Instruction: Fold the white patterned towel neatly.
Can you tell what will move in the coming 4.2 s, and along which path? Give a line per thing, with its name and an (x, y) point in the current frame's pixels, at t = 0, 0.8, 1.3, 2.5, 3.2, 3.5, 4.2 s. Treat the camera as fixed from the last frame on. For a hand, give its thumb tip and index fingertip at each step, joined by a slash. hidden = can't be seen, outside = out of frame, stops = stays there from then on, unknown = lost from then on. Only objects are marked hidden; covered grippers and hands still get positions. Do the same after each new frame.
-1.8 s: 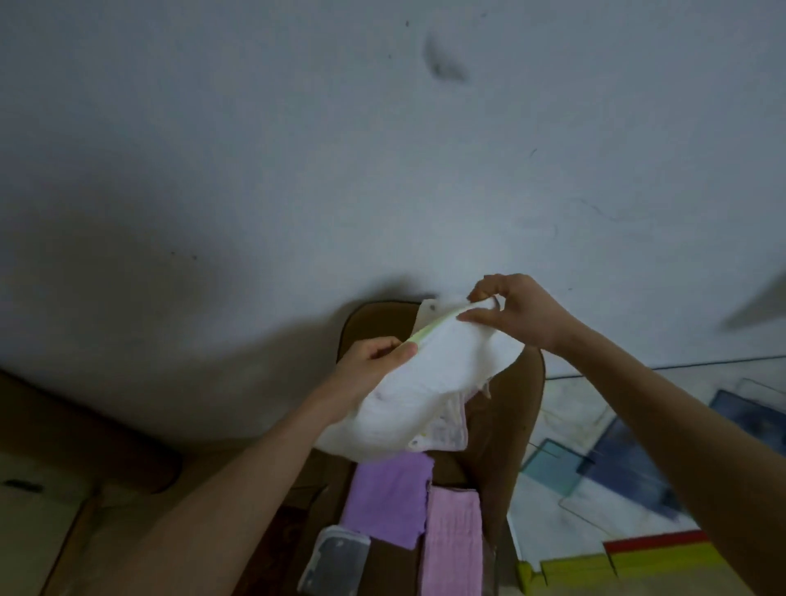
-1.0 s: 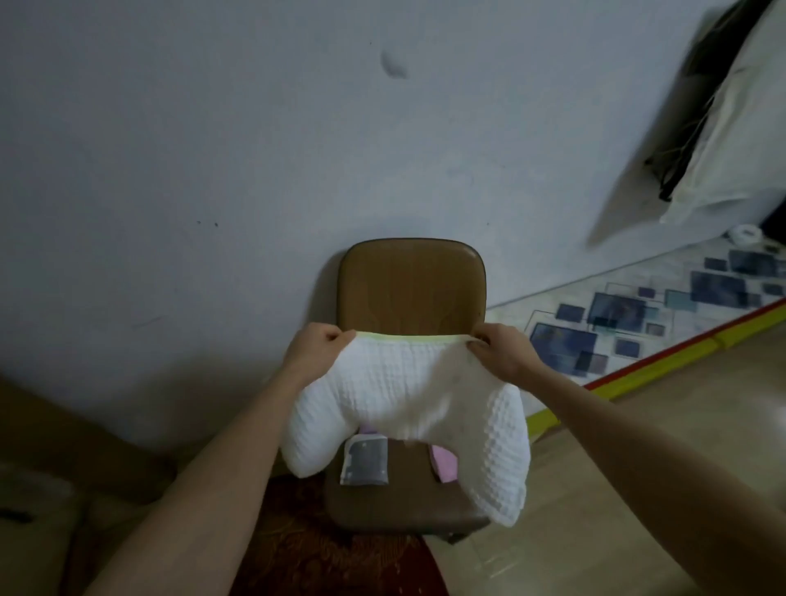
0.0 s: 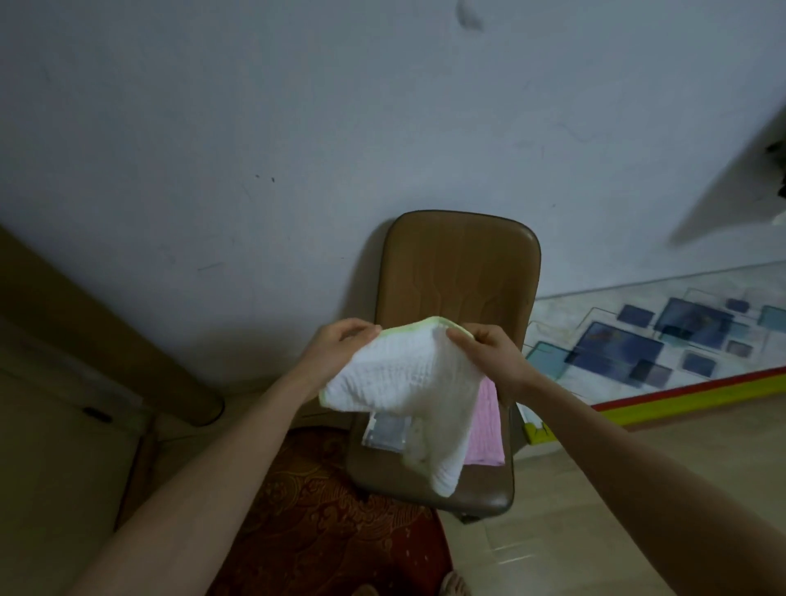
white patterned towel with green trim: (418, 383) (444, 386) (449, 400) (428, 379) (409, 368) (402, 348) (424, 372)
left hand: (380, 327)/(384, 334) (353, 326)/(352, 340) (435, 338)/(436, 333) (439, 327)/(426, 314) (403, 268)/(415, 285) (380, 257)/(404, 269) (357, 292)/(350, 308)
right hand: (446, 326)/(440, 348) (482, 356)/(491, 367) (455, 337)/(448, 335) (434, 344)/(429, 317) (446, 343)/(454, 343) (440, 351)/(434, 368) (490, 337)/(495, 352)

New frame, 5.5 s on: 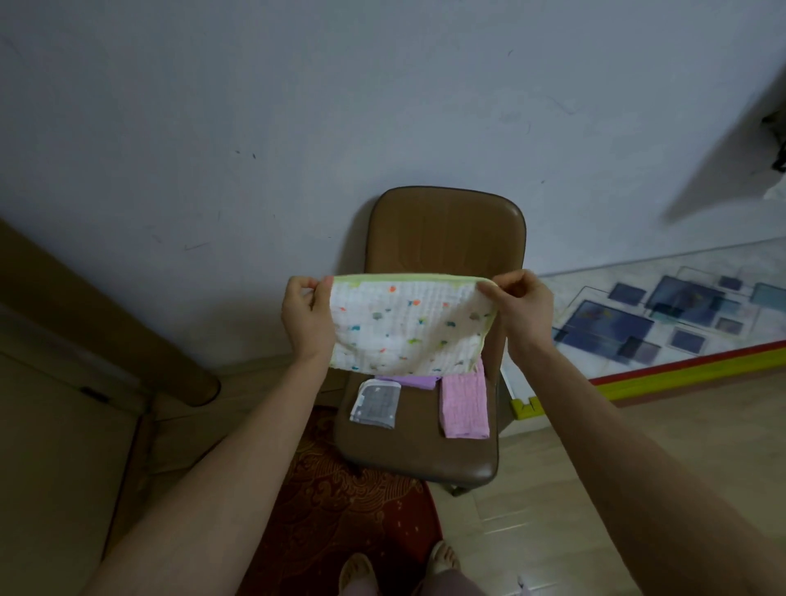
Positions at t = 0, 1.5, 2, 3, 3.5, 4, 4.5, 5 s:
white patterned towel with green trim: (409, 324) (419, 349) (415, 400) (413, 397) (414, 397) (415, 393) stops
left hand: (329, 282)/(323, 294) (371, 343)/(374, 345) (371, 394)/(372, 402) (399, 377)/(395, 371) (425, 384)/(418, 380) (427, 373)/(420, 374) (431, 368)/(423, 371) (429, 362)/(422, 360)
right hand: (479, 291)/(491, 290) (461, 359)/(468, 354) (454, 393)/(457, 391) (445, 382)/(453, 384) (446, 382)/(457, 378) (450, 373)/(457, 378) (449, 375)/(451, 369) (447, 370)/(454, 376)

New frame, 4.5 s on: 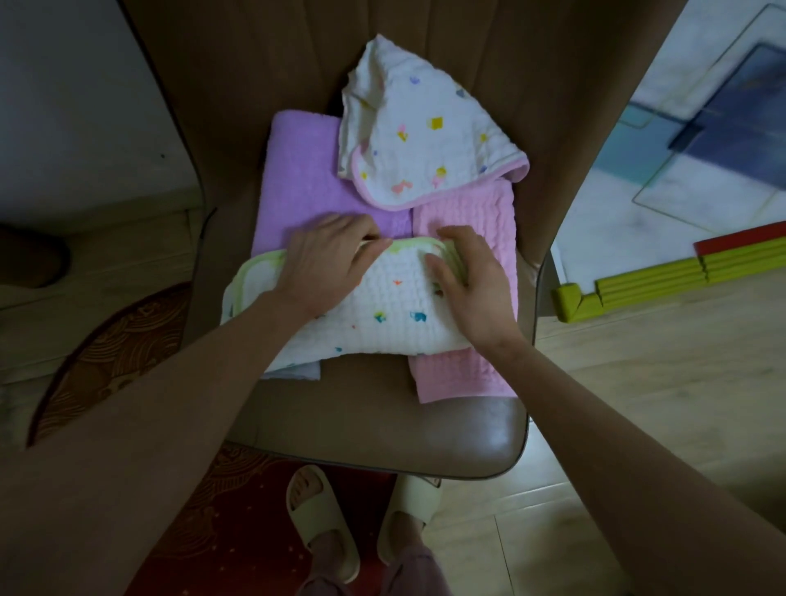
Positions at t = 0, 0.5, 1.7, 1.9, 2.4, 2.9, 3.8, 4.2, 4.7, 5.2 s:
left hand: (385, 235)/(368, 240) (379, 218)/(362, 212) (394, 267)/(373, 220) (349, 256)/(335, 212) (247, 259)/(254, 265) (256, 250)/(264, 279) (212, 248)/(239, 264) (231, 264)/(240, 267) (240, 266)/(243, 282) (257, 238)/(252, 259)
right hand: (430, 252)/(438, 232) (425, 240)/(443, 253) (458, 270)/(470, 259) (433, 276)/(455, 245) (320, 286)/(326, 232) (301, 297)/(311, 236) (309, 297)/(322, 239) (309, 296)/(321, 237) (306, 297)/(317, 238) (343, 167)/(394, 87)

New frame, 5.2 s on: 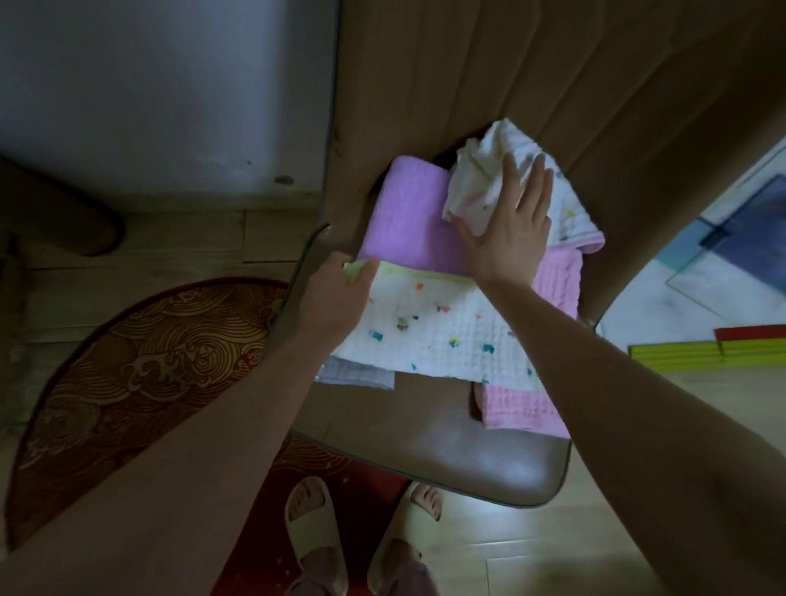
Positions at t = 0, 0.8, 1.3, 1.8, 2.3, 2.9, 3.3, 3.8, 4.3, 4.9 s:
white patterned towel with green trim: (436, 326) (432, 325) (439, 318) (464, 318) (549, 341) (525, 345) (486, 383) (487, 382) (480, 379) (509, 362)
white patterned towel with pink trim: (516, 187) (416, 189) stops
left hand: (373, 255)/(360, 271) (366, 254)/(360, 266) (375, 259)/(365, 271) (394, 232)/(384, 237) (478, 379)/(456, 388) (500, 409)/(492, 419) (417, 421)/(401, 433) (401, 411)/(383, 423) (488, 395)/(454, 358) (527, 402)/(477, 369)
right hand: (455, 212)/(514, 159) (402, 241)/(394, 214) (482, 304)/(506, 282) (544, 330)/(553, 324) (587, 227)/(595, 213) (524, 259)/(515, 231) (532, 308)/(531, 289) (541, 301)/(543, 291) (498, 386)/(473, 345) (522, 317)/(504, 275)

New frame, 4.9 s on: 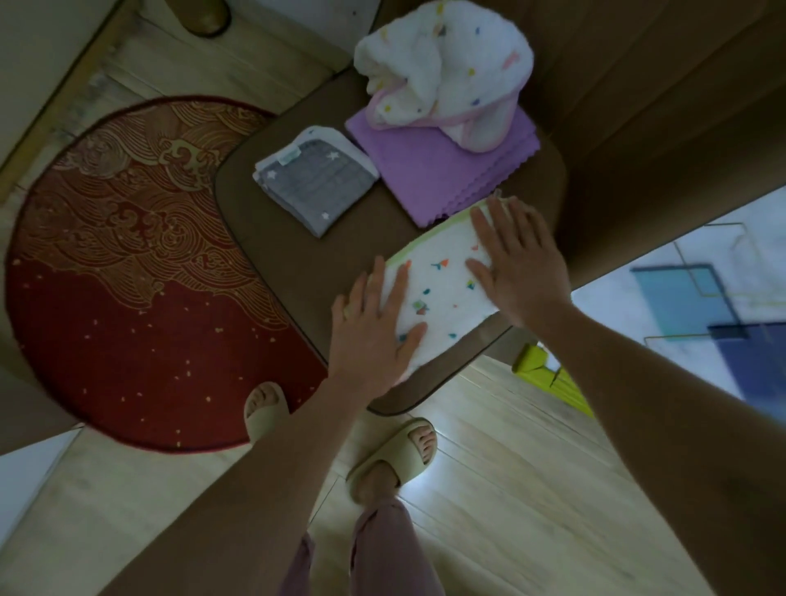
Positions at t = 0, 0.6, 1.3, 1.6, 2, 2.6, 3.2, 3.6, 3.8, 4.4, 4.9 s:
white patterned towel with green trim: (436, 292) (444, 319) stops
white patterned towel with pink trim: (446, 74) (446, 74) outside outside hidden hidden hidden hidden hidden outside (434, 93)
left hand: (420, 321)/(398, 267) (391, 123)/(385, 107) outside unknown
right hand: (470, 254)/(483, 213) (476, 127)/(488, 126) outside outside unknown

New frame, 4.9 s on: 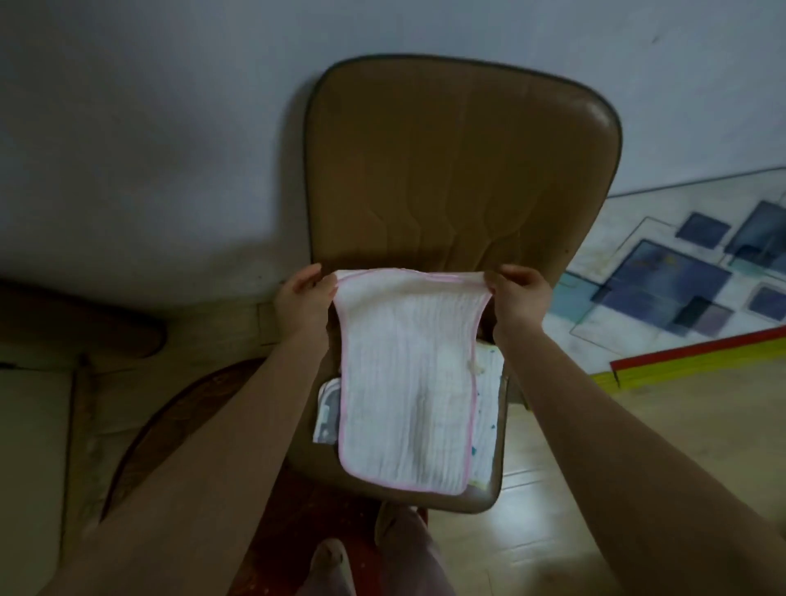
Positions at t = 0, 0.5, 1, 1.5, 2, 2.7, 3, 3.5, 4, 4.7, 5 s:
white patterned towel with pink trim: (408, 379) (401, 415) (403, 419) (400, 429) (384, 484) (390, 452) (382, 479) (396, 471) (412, 398) (408, 436) (410, 412)
left hand: (339, 281)/(327, 270) (337, 431)/(338, 436) (349, 464)/(353, 472) (331, 461)/(332, 462) (283, 449)/(272, 436) (297, 440)/(297, 421) (286, 428)/(293, 427) (316, 455)/(320, 444) (329, 373)/(333, 377) (348, 439)/(347, 442) (352, 386)/(350, 387)
right hand: (483, 278)/(493, 269) (466, 444)/(473, 445) (452, 485)/(455, 495) (467, 480)/(469, 491) (486, 465)/(496, 490) (469, 466)/(470, 454) (477, 448)/(472, 449) (478, 448)/(475, 442) (494, 395)/(490, 402) (472, 449)/(469, 459) (471, 391)/(465, 393)

